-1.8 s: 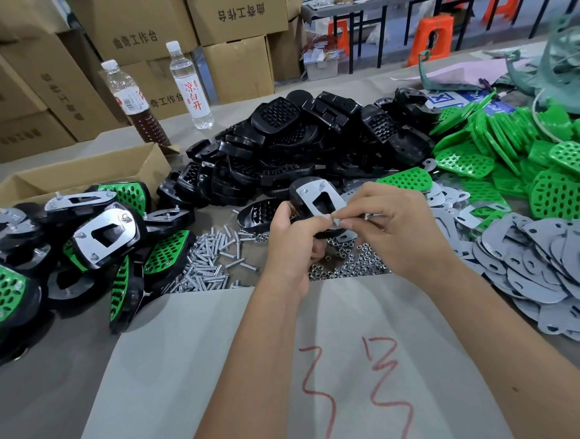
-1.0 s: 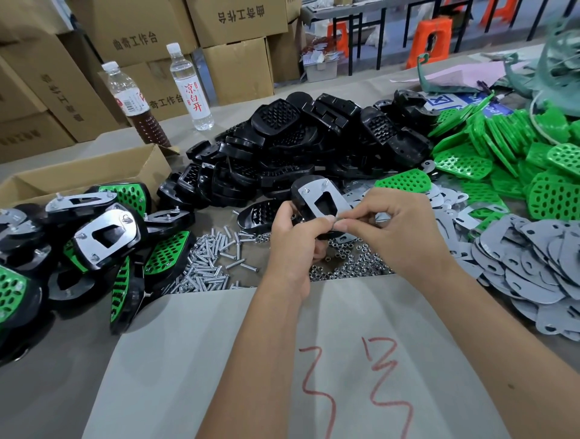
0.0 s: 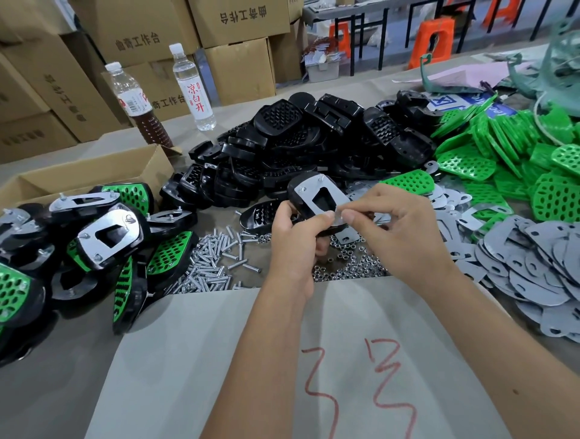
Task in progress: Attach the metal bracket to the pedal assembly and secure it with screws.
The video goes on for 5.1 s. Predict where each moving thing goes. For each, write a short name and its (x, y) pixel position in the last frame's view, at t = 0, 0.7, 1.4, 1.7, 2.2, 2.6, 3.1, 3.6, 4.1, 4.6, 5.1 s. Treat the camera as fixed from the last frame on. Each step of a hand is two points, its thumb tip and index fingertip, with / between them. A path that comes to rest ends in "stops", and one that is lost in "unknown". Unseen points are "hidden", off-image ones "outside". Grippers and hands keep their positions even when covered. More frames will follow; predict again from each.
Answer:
right hand: (345, 213)/(338, 209) (348, 216)/(345, 206) (341, 218)/(339, 214) (342, 216)/(337, 212) (339, 218)/(339, 210) (343, 215)/(333, 211) (343, 215)/(336, 209) (340, 218)/(337, 212) (342, 217)/(340, 214) (342, 224)/(345, 222) (339, 219)/(340, 217)

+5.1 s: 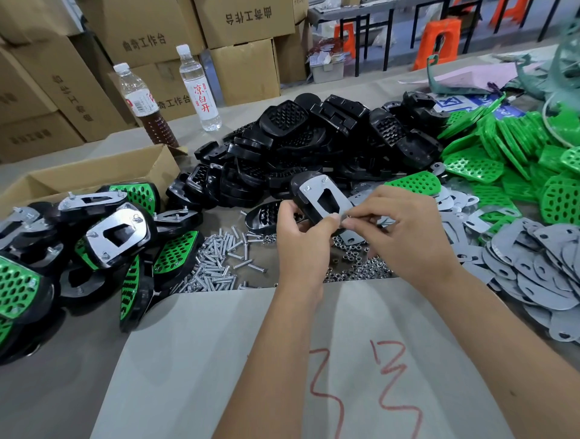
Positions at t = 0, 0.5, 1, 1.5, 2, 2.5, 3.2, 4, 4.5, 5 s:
black and green pedal assembly with metal bracket: (322, 200) (323, 200) (326, 197) (329, 203) (327, 197) (313, 200) (317, 200) (329, 196) (327, 198) (347, 207)
left hand: (338, 217)/(322, 208) (341, 218)/(325, 210) (340, 216)/(327, 207) (337, 220)/(326, 212) (336, 217)/(328, 207) (322, 212)/(311, 207) (327, 211)/(313, 209) (336, 207)/(318, 212) (336, 207)/(316, 211) (278, 200)/(294, 203)
right hand: (345, 220)/(346, 218) (349, 219)/(342, 215) (351, 223)/(348, 218) (349, 226)/(342, 224) (343, 222)/(342, 211) (345, 213)/(334, 201) (348, 219)/(341, 207) (350, 205)/(364, 223) (350, 197)/(368, 221) (375, 199)/(365, 195)

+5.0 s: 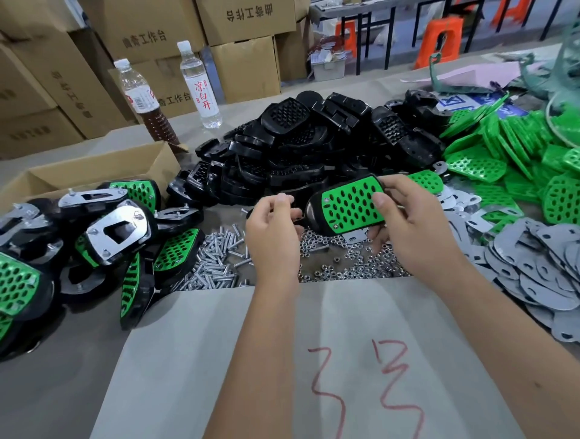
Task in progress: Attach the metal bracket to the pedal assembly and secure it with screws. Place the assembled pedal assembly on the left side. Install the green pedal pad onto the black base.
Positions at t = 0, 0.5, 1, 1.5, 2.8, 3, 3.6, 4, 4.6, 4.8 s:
black and green pedal assembly with metal bracket: (349, 205) (346, 206) (305, 198) (118, 158) (89, 231) stops
black perforated pedal base: (269, 215) (269, 215) hidden hidden (294, 212) (286, 206) (280, 208) (281, 205) (401, 196) (408, 195)
flat gray metal bracket: (355, 235) (355, 235) (355, 235) (355, 235) (348, 223) (342, 220) hidden hidden hidden hidden
left hand: (280, 198)/(296, 201) (320, 202)/(320, 210) (280, 200)/(272, 212) (74, 193)/(60, 184) (293, 213)/(285, 212) (290, 215)/(274, 211) (276, 209)/(271, 208) (277, 204)/(273, 205) (387, 195)/(384, 197) (390, 195)/(389, 195)
right hand: (377, 197)/(367, 193) (372, 196)/(368, 195) (323, 186)/(317, 182) (133, 169)/(114, 148) (327, 220)/(344, 212) (334, 237)/(348, 229) (329, 238)/(345, 240) (339, 215)/(355, 213) (478, 178)/(488, 167) (472, 176)/(486, 157)

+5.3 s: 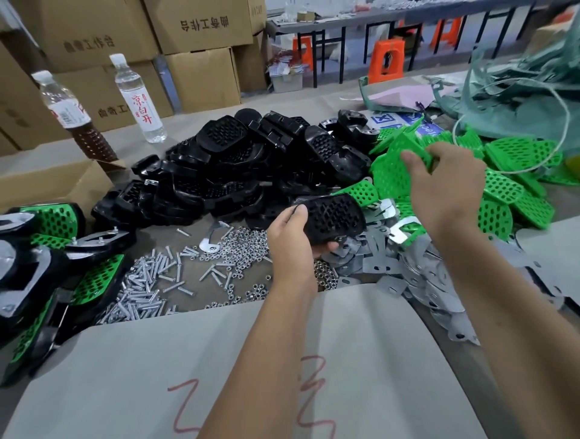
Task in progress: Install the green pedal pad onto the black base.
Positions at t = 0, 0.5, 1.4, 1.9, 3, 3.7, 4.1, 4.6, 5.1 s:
black perforated pedal base: (328, 218) (272, 231) (264, 245) (251, 233) (255, 231) (260, 236) (267, 237) (263, 234) (264, 232)
green perforated pedal pad: (397, 169) (310, 188) (275, 230) (274, 228) (276, 234) (277, 228) (278, 229) (274, 230) (273, 228)
left hand: (303, 210)/(319, 213) (244, 223)/(261, 227) (236, 222)/(257, 221) (269, 234)/(256, 218) (238, 224)/(261, 217) (254, 230)/(258, 224) (245, 225)/(254, 232) (265, 238)/(253, 223) (256, 226)/(256, 220)
right hand: (407, 147)/(420, 175) (309, 190)/(318, 178) (278, 228)/(287, 213) (279, 228)/(295, 217) (274, 228)/(281, 216) (274, 220)/(304, 231) (274, 222)/(300, 231) (272, 226)/(273, 218) (279, 223)/(271, 217)

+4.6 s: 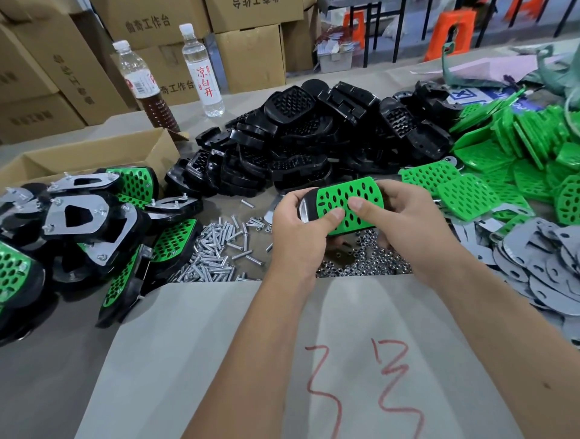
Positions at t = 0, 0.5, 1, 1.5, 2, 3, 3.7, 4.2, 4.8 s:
black perforated pedal base: (337, 209) (338, 207) (339, 206) (344, 200) (348, 206) (347, 217) (350, 215) (340, 215) (347, 216)
green perforated pedal pad: (350, 205) (349, 203) (350, 203) (355, 197) (359, 204) (360, 215) (354, 204) (343, 206) (347, 204)
left hand: (338, 213)/(324, 197) (330, 200)/(329, 194) (335, 199)/(321, 194) (342, 198)/(329, 201) (346, 202)/(334, 200) (347, 191)/(351, 204) (348, 206)/(344, 207) (342, 207)/(337, 207) (339, 201)/(341, 211)
right hand: (349, 200)/(351, 192) (358, 198)/(347, 192) (355, 206)/(348, 201) (366, 199)/(355, 192) (377, 187)/(361, 182) (365, 195)/(361, 194) (365, 201)/(359, 193) (352, 201)/(359, 182) (357, 208)/(344, 200)

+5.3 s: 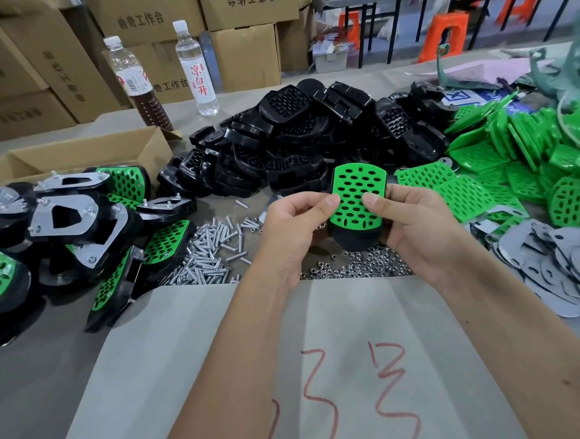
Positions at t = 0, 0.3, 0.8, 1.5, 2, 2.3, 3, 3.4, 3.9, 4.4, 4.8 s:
black perforated pedal base: (357, 208) (351, 212) (350, 217) (357, 202) (358, 204) (359, 203) (353, 208) (353, 207) (353, 216) (351, 202) (347, 202)
green perforated pedal pad: (358, 196) (351, 200) (349, 206) (356, 190) (356, 192) (357, 191) (350, 197) (350, 195) (346, 206) (345, 195) (342, 197)
left hand: (333, 202)/(337, 204) (335, 201)/(340, 207) (339, 224)/(336, 219) (339, 214)/(342, 207) (333, 212)/(344, 210) (336, 210)/(346, 207) (333, 194)/(334, 214) (331, 202)/(345, 204) (329, 190)/(332, 201) (322, 184)/(326, 199) (301, 184)/(326, 203)
right hand: (366, 201)/(351, 193) (360, 203)/(348, 194) (359, 207)/(351, 189) (354, 210)/(345, 197) (353, 214)/(348, 196) (355, 211)/(348, 196) (348, 213)/(339, 200) (351, 207)/(338, 196) (343, 216)/(333, 211) (349, 203)/(344, 180) (351, 201)/(342, 186)

